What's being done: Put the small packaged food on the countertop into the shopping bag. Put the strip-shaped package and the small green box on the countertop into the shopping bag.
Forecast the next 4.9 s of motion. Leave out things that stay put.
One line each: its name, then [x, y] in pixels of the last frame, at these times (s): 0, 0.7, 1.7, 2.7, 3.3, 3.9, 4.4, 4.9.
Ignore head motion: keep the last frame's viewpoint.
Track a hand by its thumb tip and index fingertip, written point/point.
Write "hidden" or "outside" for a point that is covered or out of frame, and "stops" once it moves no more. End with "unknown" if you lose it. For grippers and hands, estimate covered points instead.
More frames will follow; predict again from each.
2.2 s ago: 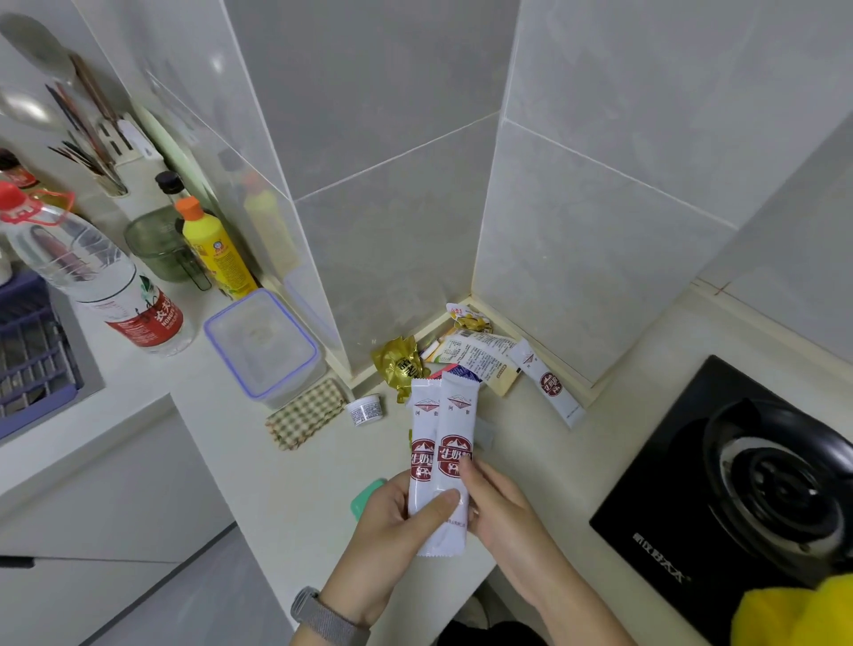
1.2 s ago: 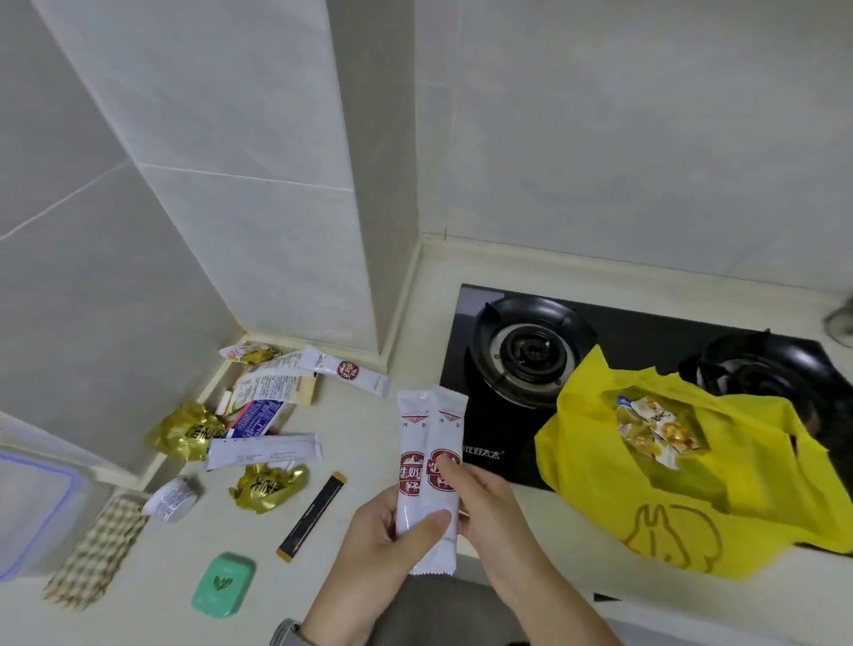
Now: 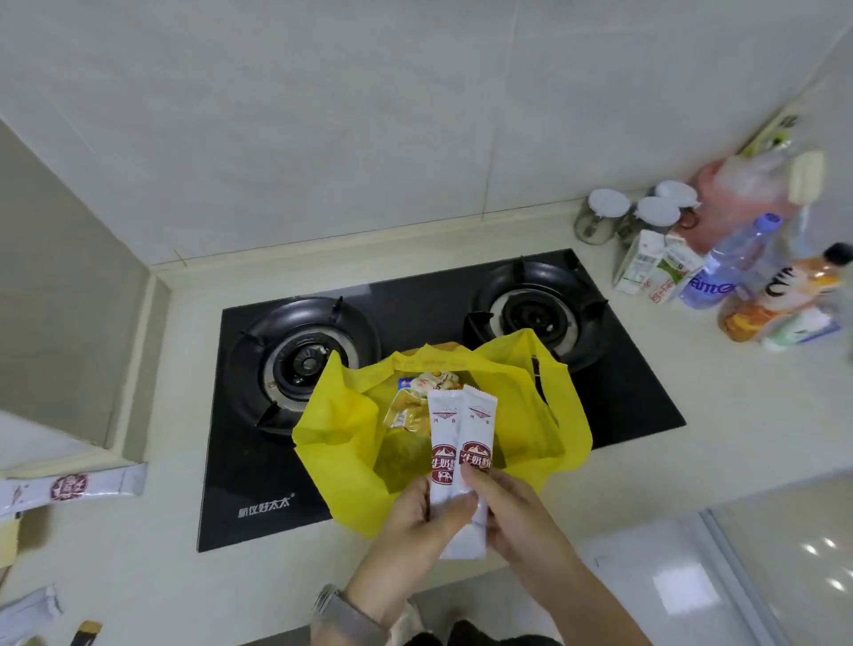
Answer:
pair of white stick sachets with red logos: [460, 466] [472, 422] hidden [480, 388] stops
black stick sachet with orange ends: [83, 638] [83, 638] [83, 638] [83, 638] [83, 638] [83, 638] outside outside
left hand: [480, 499]/[474, 483] [422, 444]/[430, 420] [422, 464]/[427, 448] [276, 560]/[276, 536] outside outside outside outside
right hand: [459, 471]/[440, 476] [470, 408]/[458, 423] [476, 393]/[479, 356] [341, 460]/[313, 435] outside/[81, 621] outside outside outside

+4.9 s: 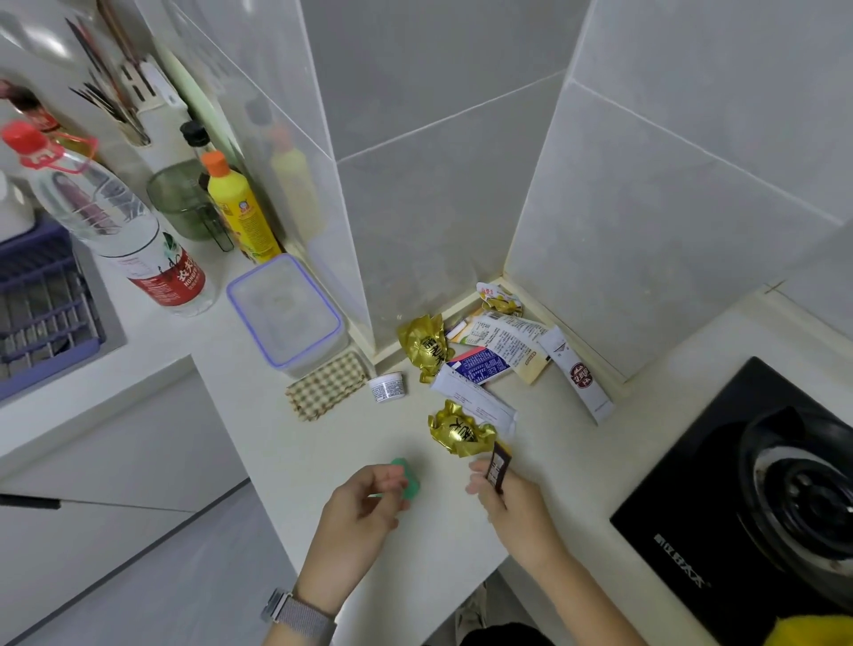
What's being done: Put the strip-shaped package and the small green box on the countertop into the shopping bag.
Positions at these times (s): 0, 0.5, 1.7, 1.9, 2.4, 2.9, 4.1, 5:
black stick sachet with orange ends: [497, 470] [425, 515] [356, 476] [390, 479] [439, 516] outside outside outside
white stick sachet: [475, 400] [475, 400] [485, 390] [500, 432] [554, 517] outside outside outside
left hand: [391, 486]/[408, 473] [426, 488]/[439, 508] [356, 467]/[382, 476] [382, 465]/[419, 474] [432, 506]/[464, 518] outside outside outside
right hand: [478, 475]/[467, 471] [407, 518]/[404, 553] [487, 416]/[503, 420] [490, 451]/[493, 451] [545, 534]/[546, 537] outside outside outside

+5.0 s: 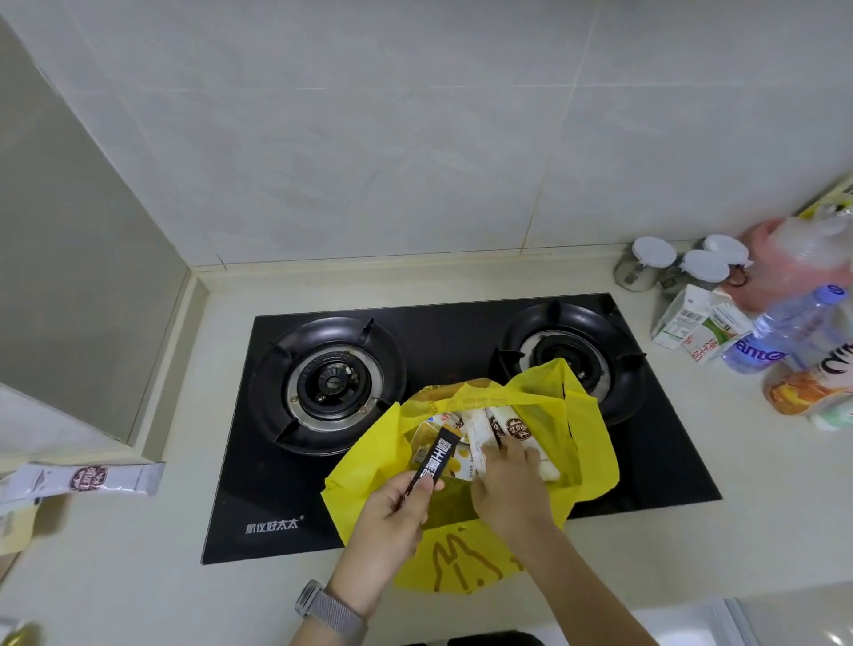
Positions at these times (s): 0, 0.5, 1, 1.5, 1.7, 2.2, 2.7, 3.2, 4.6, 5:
black stick sachet with orange ends: [425, 477] [467, 511] [473, 444] [450, 445] [445, 429] stops
left hand: [425, 475]/[444, 488] [468, 509]/[469, 514] [383, 519]/[397, 521] [327, 548]/[341, 550] [308, 571]/[321, 570] outside outside outside outside outside
right hand: [476, 466]/[484, 433] [495, 506]/[496, 512] [490, 456]/[480, 472] [454, 458]/[464, 490] [434, 442]/[462, 468] [232, 555]/[223, 531] outside outside outside outside

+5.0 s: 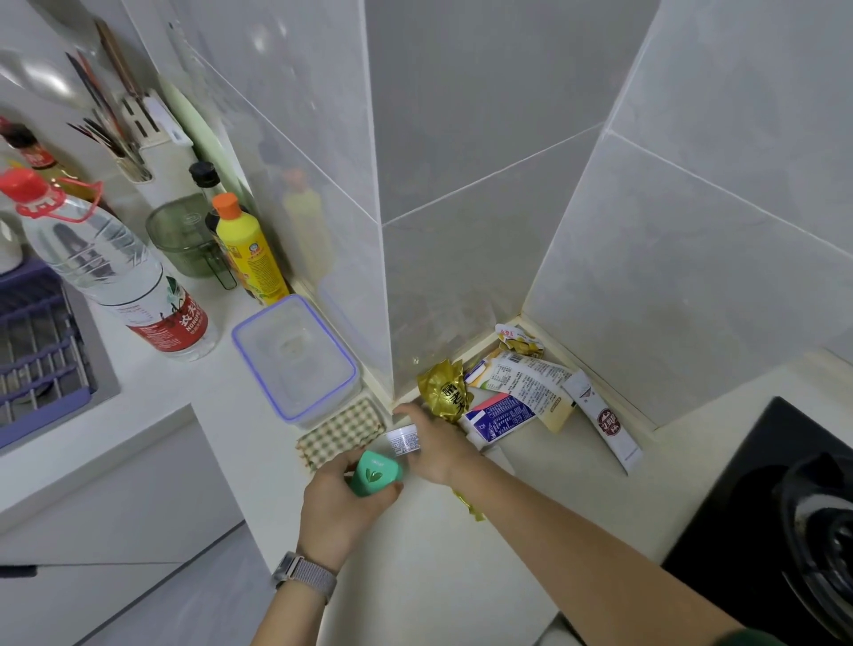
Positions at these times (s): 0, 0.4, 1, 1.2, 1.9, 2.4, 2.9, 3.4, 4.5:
small green box: [376, 473] [373, 471] [404, 473] [439, 484] [645, 595] outside outside outside outside
small white cup with brown lid: [403, 438] [402, 445] [513, 448] [568, 479] outside outside outside outside outside
left hand: [402, 485]/[381, 462] [398, 483]/[378, 456] [419, 462]/[418, 462] [457, 477]/[454, 467] outside/[671, 559] outside outside outside outside
right hand: [408, 455]/[391, 412] [414, 451]/[394, 430] [498, 482]/[503, 435] [594, 502]/[571, 469] outside/[799, 614] outside outside outside outside

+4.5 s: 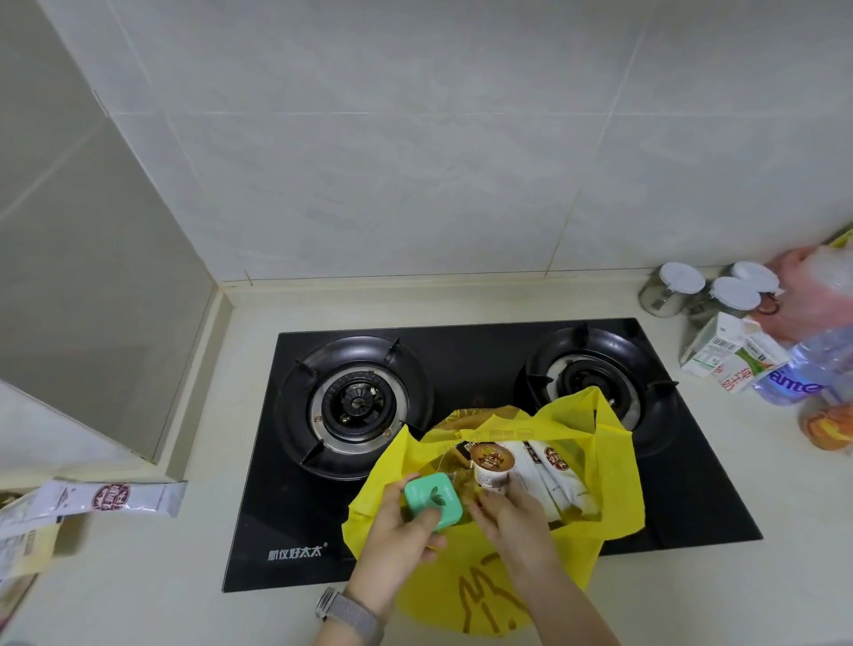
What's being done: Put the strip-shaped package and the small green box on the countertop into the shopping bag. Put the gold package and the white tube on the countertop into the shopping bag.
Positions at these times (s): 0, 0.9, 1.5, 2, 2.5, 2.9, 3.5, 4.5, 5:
small green box: [433, 501] [543, 485] [537, 460] stops
left hand: [439, 509]/[429, 476] [450, 503]/[445, 470] [449, 503]/[445, 472] [454, 509]/[450, 481] [393, 590]/[390, 561] outside outside outside outside
right hand: [483, 500]/[478, 482] [543, 496]/[554, 472] [536, 496]/[531, 470] [548, 486]/[543, 466] [488, 518]/[475, 497] [340, 564]/[323, 544] outside/[57, 644] outside outside

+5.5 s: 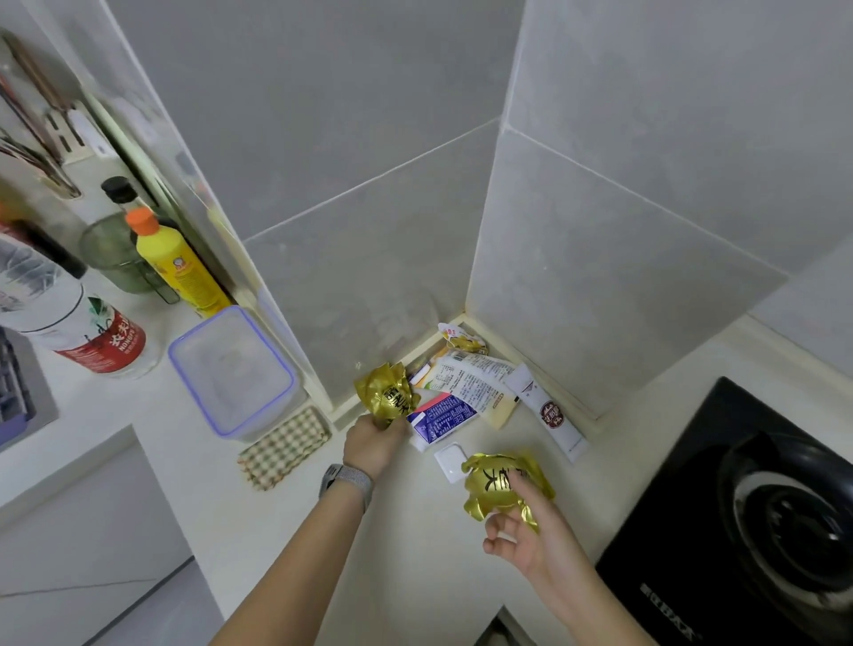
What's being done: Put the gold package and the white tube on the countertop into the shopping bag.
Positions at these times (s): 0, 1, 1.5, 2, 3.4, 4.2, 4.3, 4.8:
gold foil packet: [504, 485] [541, 480] [606, 517] outside outside outside outside outside
gold foil packet: [386, 393] [362, 435] [445, 469] [536, 553] outside outside outside outside
left hand: [406, 413]/[406, 427] [396, 438]/[386, 441] [491, 492]/[475, 486] [584, 624]/[561, 607] outside outside outside outside
right hand: [495, 476]/[477, 482] [539, 472]/[513, 472] [613, 530]/[570, 502] outside outside outside outside outside

